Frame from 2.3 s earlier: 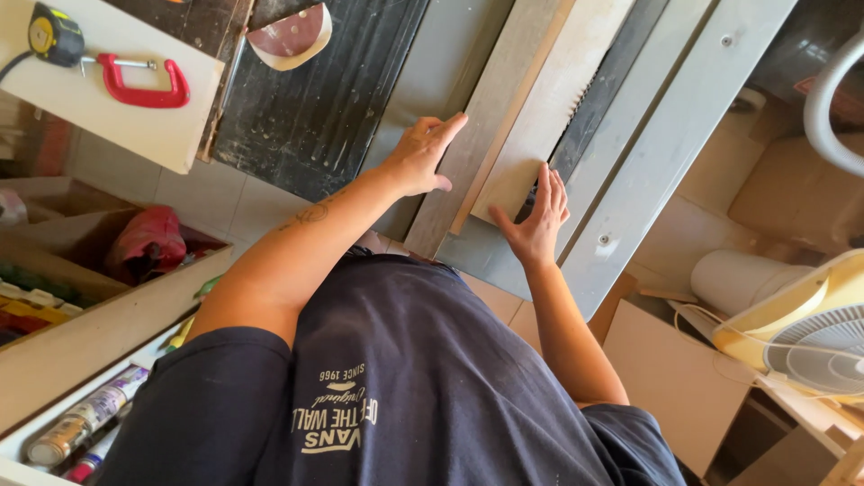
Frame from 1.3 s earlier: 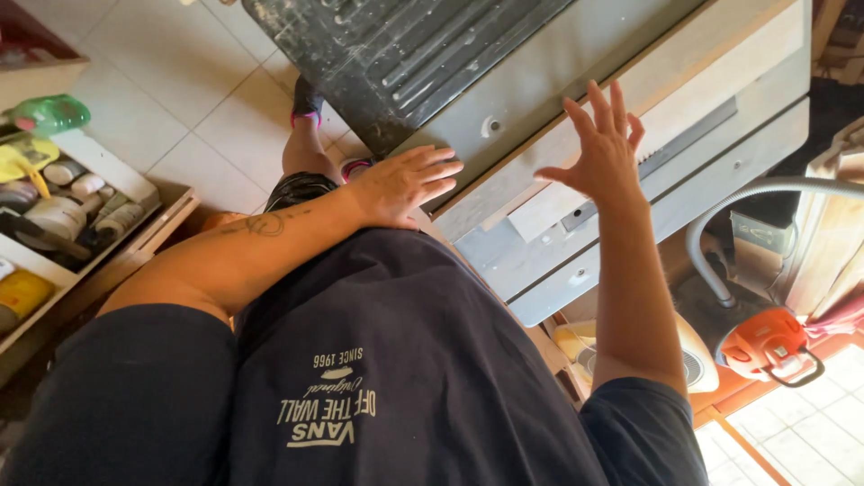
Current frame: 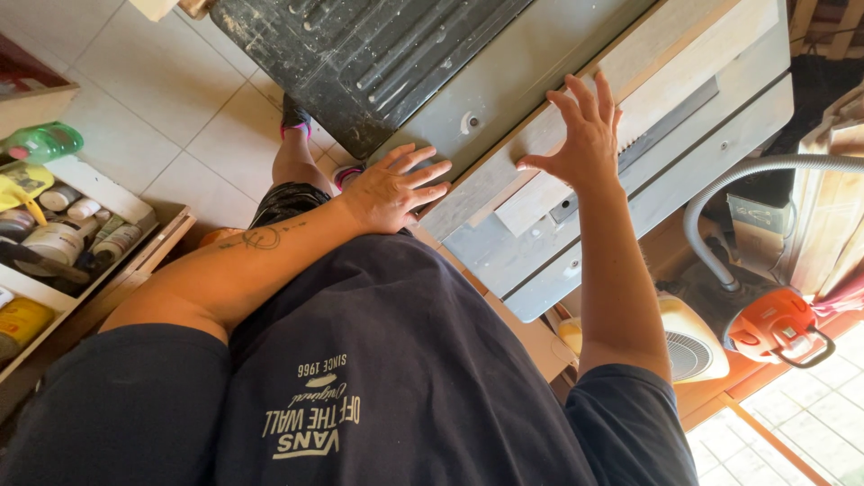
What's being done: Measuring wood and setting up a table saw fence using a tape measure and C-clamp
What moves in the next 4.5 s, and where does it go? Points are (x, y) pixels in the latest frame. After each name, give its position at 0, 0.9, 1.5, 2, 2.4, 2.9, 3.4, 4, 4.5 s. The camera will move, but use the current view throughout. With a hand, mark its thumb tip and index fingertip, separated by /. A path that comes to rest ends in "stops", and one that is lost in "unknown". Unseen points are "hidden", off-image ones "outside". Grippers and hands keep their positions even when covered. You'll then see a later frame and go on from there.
red C-clamp: hidden hidden outside outside (402, 324) (396, 350) (386, 248) (418, 231) (422, 241)
left hand: (420, 216)/(446, 187) (414, 219)/(448, 184) outside outside (425, 266)/(409, 278) (377, 262)/(368, 271) (370, 229)/(364, 225) (407, 217)/(404, 213) (410, 220)/(415, 221)
right hand: (518, 168)/(548, 98) (525, 170)/(549, 97) (510, 226)/(530, 218) (412, 272)/(422, 266) (363, 304)/(392, 253) (383, 351)/(396, 330) (452, 270)/(449, 241) (458, 274)/(450, 239) (459, 273)/(451, 234)

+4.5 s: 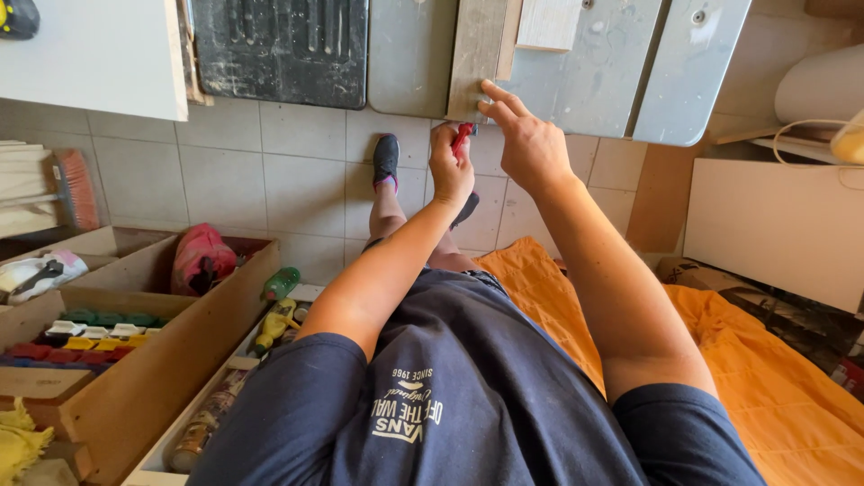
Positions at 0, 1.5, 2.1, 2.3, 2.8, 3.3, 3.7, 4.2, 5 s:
red C-clamp: (462, 139) (510, 113) (523, 113) (528, 112) (526, 114) (532, 112) (556, 110) (543, 111) (466, 127)
left hand: (460, 139)/(463, 136) (462, 139)/(482, 106) (464, 137)/(484, 104) (462, 137)/(484, 104) (461, 136)/(481, 102) (458, 139)/(478, 105) (460, 139)/(481, 106) (460, 141)/(479, 105) (458, 142)/(482, 89)
right hand: (525, 141)/(486, 112) (435, 135)/(440, 127) (410, 129)/(415, 120) (418, 137)/(422, 128) (403, 124)/(405, 114) (412, 139)/(413, 130) (448, 131)/(438, 118) (480, 114)/(468, 107) (441, 134)/(451, 128)

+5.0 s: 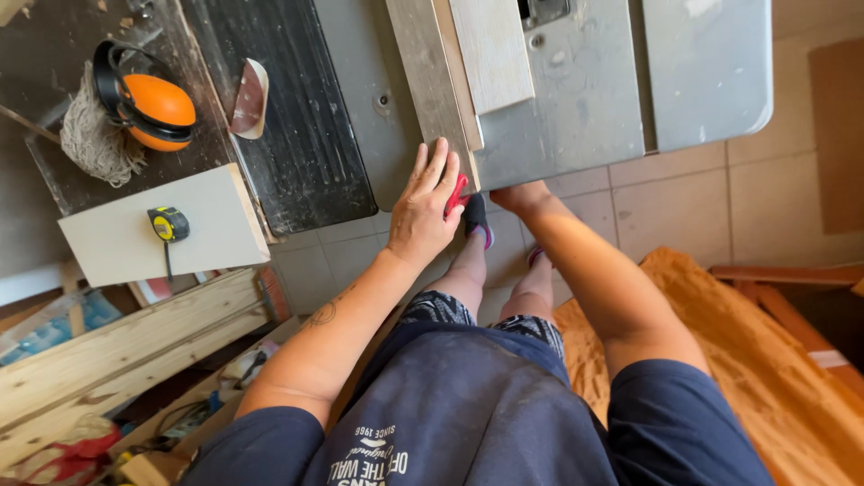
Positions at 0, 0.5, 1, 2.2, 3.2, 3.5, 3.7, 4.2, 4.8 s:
red C-clamp: (458, 193) (479, 196) stops
left hand: (458, 207)/(455, 156) (472, 163)/(460, 139) (462, 107)/(445, 95) (571, 37)/(560, 43) outside outside outside outside outside
right hand: (480, 185)/(492, 175) (601, 306)/(607, 292) (758, 297)/(760, 277) outside outside outside outside unknown

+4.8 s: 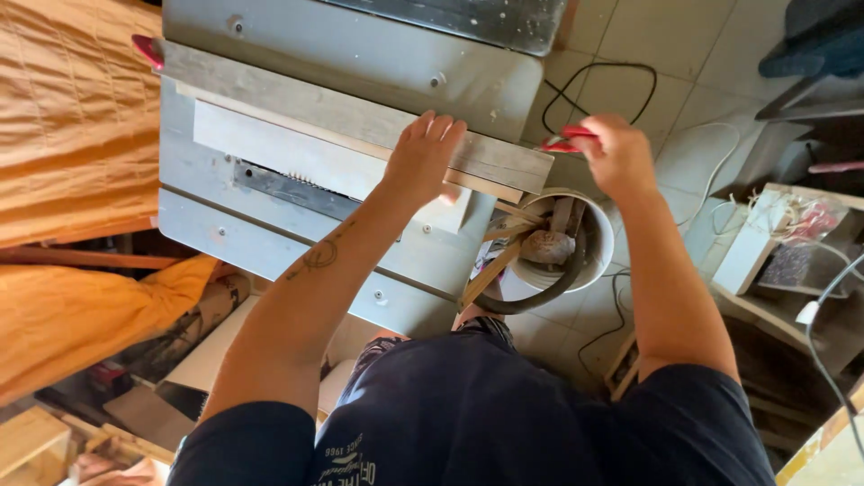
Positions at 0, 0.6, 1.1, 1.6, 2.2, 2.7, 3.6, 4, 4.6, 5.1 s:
red C-clamp: (572, 139) (542, 134) (538, 133) (535, 137) (529, 133) (541, 130) (551, 98) (545, 100) (543, 102) (540, 113)
left hand: (446, 200)/(461, 131) (448, 205)/(459, 131) (447, 202)/(458, 130) (451, 196)/(458, 127) (468, 186)/(469, 123) (528, 130)/(517, 122) (526, 95)/(512, 104) (525, 95)/(511, 104) (524, 97)/(508, 106) (523, 107)/(505, 115)
right hand: (566, 137)/(578, 125) (535, 134)/(536, 128) (527, 136)/(530, 129) (528, 142)/(521, 130) (523, 139)/(516, 127) (541, 119)/(539, 117) (557, 118)/(553, 132) (516, 141)/(534, 136) (529, 131)/(540, 131) (561, 125)/(510, 132)

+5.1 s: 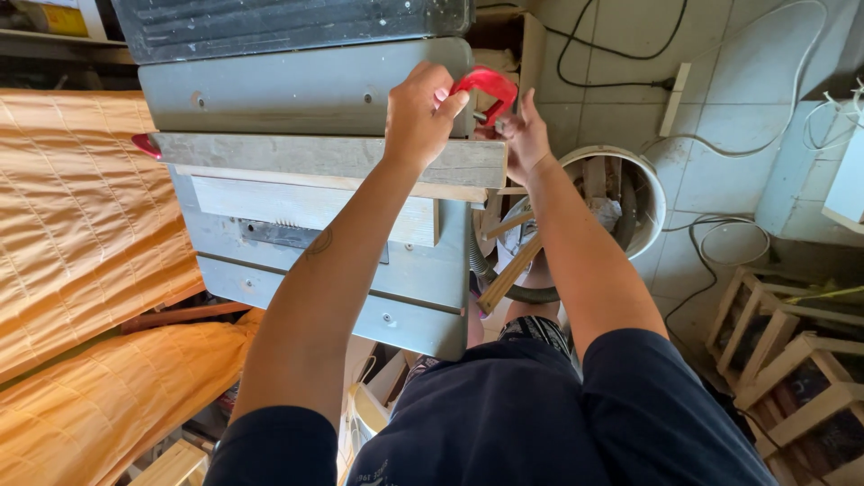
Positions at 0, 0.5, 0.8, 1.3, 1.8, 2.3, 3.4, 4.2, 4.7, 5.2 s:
red C-clamp: (487, 88) (482, 103) (483, 105) (476, 100) hidden hidden (493, 118) (487, 124) (488, 130) (491, 131)
left hand: (462, 89)/(444, 104) (469, 108)/(458, 114) (469, 118)/(455, 121) (453, 117)/(444, 127) (485, 110)/(490, 116) (479, 120)/(483, 126) (466, 112)/(459, 127) (472, 157)/(464, 118) (468, 156)/(471, 132) (472, 156)/(469, 140)
right hand: (527, 90)/(478, 113) (519, 105)/(495, 99) (480, 149)/(495, 117) (474, 148)/(488, 95) (481, 160)/(483, 131) (479, 158)/(488, 104) (483, 157)/(495, 118) (502, 126)/(481, 129) (509, 121)/(482, 137) (528, 118)/(492, 134)

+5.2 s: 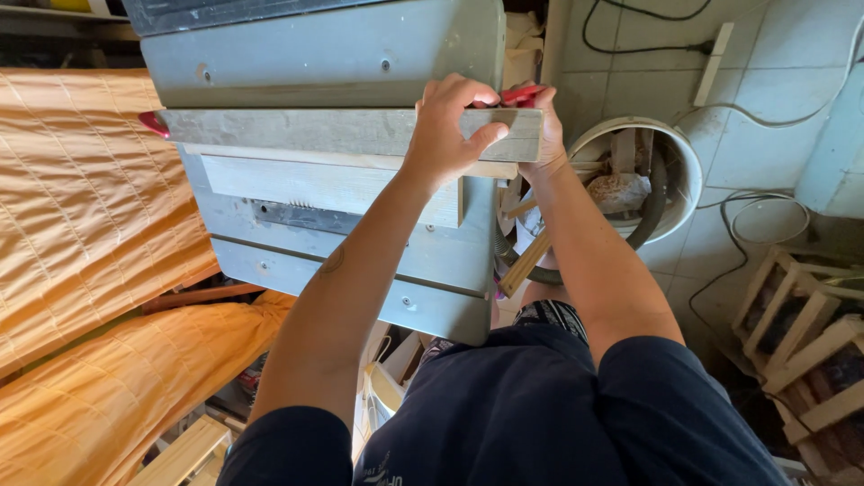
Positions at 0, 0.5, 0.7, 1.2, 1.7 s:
red C-clamp: (518, 96) (622, 115) (539, 213) (253, 370) (187, 430)
left hand: (501, 123)/(496, 106) (512, 139)/(499, 103) (542, 240)/(533, 190) (194, 362)/(230, 366) (151, 419)/(180, 420)
right hand: (561, 80)/(519, 100) (644, 105)/(619, 121) (558, 201)/(551, 193) (409, 422)/(361, 365) outside/(283, 451)

